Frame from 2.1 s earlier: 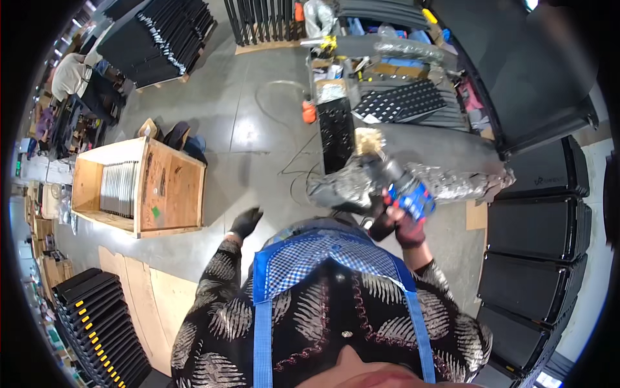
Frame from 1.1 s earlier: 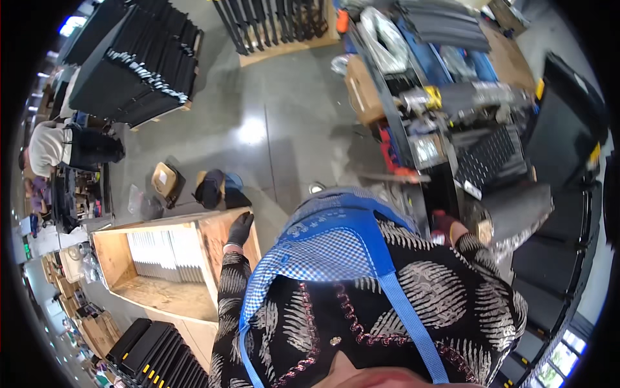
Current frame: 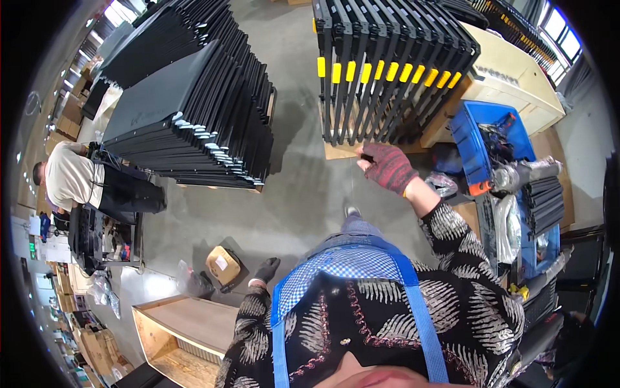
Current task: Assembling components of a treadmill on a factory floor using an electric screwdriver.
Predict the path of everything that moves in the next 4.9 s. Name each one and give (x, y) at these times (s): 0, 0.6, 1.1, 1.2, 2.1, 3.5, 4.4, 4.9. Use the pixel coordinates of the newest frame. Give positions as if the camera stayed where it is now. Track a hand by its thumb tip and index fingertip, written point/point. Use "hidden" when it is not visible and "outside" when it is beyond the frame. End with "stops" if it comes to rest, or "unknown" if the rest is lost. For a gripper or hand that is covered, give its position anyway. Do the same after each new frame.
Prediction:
black metal treadmill frame: (324, 63) (326, 48) (304, 53) (297, 61) (261, 137) (472, 146) (537, 257) (521, 266)
left hand: (280, 259)/(275, 258) (263, 229)/(264, 218) (274, 78)/(269, 76) (287, 49)/(280, 47) (258, 115)/(242, 102) (283, 164)/(268, 146) (552, 138)/(546, 137) (543, 161)/(537, 149)
right hand: (364, 164)/(361, 154) (319, 17)/(325, 12) (299, 42)/(312, 35) (304, 54)/(309, 40) (303, 155)/(295, 168) (538, 236)/(532, 236) (519, 349)/(518, 346) (519, 351)/(517, 349)

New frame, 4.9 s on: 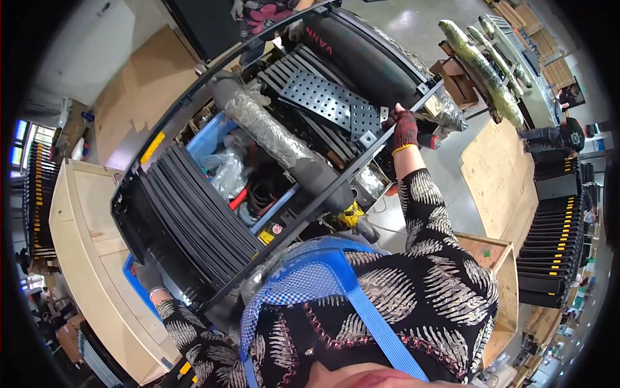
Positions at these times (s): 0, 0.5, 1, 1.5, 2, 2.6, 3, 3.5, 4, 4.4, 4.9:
black metal treadmill frame: (271, 155) (267, 162) (270, 146) (245, 140) stops
perforated sheet of black square pads: (366, 120) (366, 120) (407, 151) (299, 283) (284, 330) (271, 346) (269, 351) (271, 343) (314, 292) (361, 247) (365, 229)
left hand: (145, 249)/(140, 257) (151, 263)/(145, 267) (177, 265)/(161, 259) (314, 300)/(283, 278) (283, 337)/(272, 323) (282, 351)/(265, 344) (281, 356)/(262, 347) (284, 349)/(263, 343) (313, 301)/(306, 287) (356, 259)/(353, 241) (363, 239)/(359, 225)
right hand: (399, 104)/(398, 114) (382, 130)/(392, 132) (428, 140)/(424, 137) (340, 268)/(315, 260) (276, 306)/(265, 303) (222, 285)/(218, 279) (216, 257)/(216, 251) (224, 279)/(220, 271) (313, 268)/(311, 262) (357, 186)/(358, 177) (357, 128)/(354, 125)

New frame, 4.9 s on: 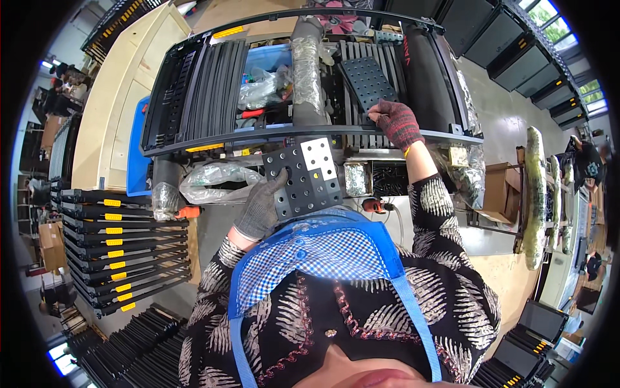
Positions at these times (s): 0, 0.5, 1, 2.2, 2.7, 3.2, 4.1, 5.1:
perforated sheet of black square pads: (302, 178) (309, 175) (313, 169) (316, 167) (320, 169) (346, 182) (377, 149) hidden
left hand: (291, 181)/(301, 174) (294, 171)/(306, 166) (304, 156)/(315, 154) (320, 193)/(313, 166) (308, 159)/(318, 156) (334, 163)/(342, 162) (232, 277)/(239, 265) (226, 386)/(224, 379)
right hand: (372, 115)/(373, 113) (371, 115)/(374, 110) (337, 166)/(341, 158) (460, 126)/(458, 125) (463, 124)/(467, 118) (374, 181)/(361, 179) (373, 152)/(376, 156) (176, 366)/(171, 363)

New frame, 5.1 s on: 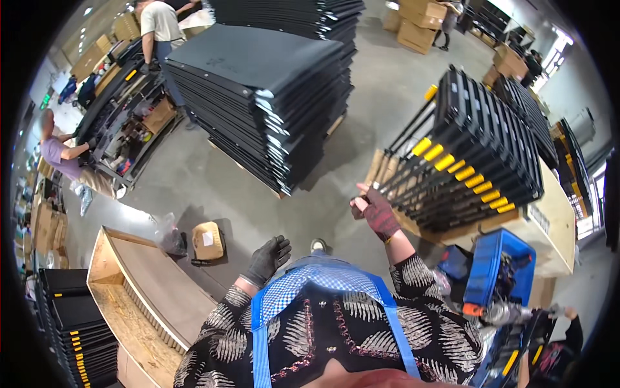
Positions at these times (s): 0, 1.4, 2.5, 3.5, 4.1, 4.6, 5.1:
UREVO treadmill deck with black belt: (254, 56) (261, 91) (291, 101) outside hidden outside outside
left hand: (273, 237)/(284, 238) (197, 116)/(208, 105) (254, 44)/(262, 37) (520, 272)/(533, 256) outside outside outside
right hand: (356, 201)/(357, 185) (402, 206)/(398, 205) (247, 149)/(243, 156) outside unknown

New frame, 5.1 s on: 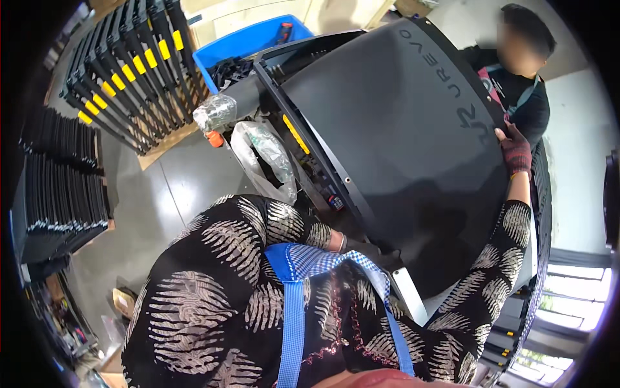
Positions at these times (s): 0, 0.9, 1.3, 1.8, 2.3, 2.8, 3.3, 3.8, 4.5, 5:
UREVO treadmill deck with black belt: (407, 150) (396, 150) (398, 159) (395, 162) (392, 179) stops
orange power screwdriver with hose: (328, 293) (328, 293) (328, 293) (328, 293) (328, 293) (328, 293) (328, 293) (327, 295) (324, 307) (293, 331)
left hand: (373, 257)/(383, 249) (368, 272)/(370, 269) (375, 270)/(376, 265) (377, 272)/(375, 267) (305, 205)/(297, 201) (270, 179)/(269, 178) (272, 181)/(273, 181) (267, 171)/(266, 168) (280, 168)/(279, 176) (295, 213)/(293, 212)
right hand: (496, 128)/(505, 118) (489, 129)/(494, 119) (485, 135)/(489, 127) (480, 133)/(486, 123) (457, 156)/(475, 130) (367, 276)/(379, 263) (313, 290)/(314, 284) (321, 291)/(323, 295) (324, 302)/(328, 304) (278, 317)/(283, 318)

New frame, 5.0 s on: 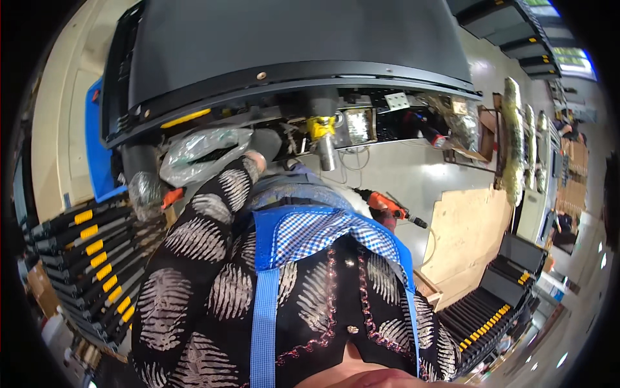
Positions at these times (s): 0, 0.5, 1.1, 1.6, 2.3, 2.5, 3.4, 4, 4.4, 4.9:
orange power screwdriver with hose: (386, 205) (385, 212) (401, 192) (432, 181) (475, 168) (490, 169) (410, 142) (338, 66) (249, 14) (237, 16)
left hand: (273, 141)/(271, 142) (272, 140)/(269, 143) (273, 139)/(266, 142) (277, 144)/(270, 142) (284, 158)/(283, 157) (302, 179)/(300, 177) (290, 150)/(296, 141) (257, 82)/(265, 76) (247, 87)/(252, 74) (250, 127)/(255, 114)
right hand: (365, 210)/(369, 205) (376, 206)/(381, 202) (389, 186)/(393, 177) (417, 177)/(419, 163) (458, 175)/(469, 142) (478, 198)/(497, 149) (407, 152)/(435, 97) (315, 75)/(346, 27) (232, 35)/(229, 12) (229, 36)/(225, 17)

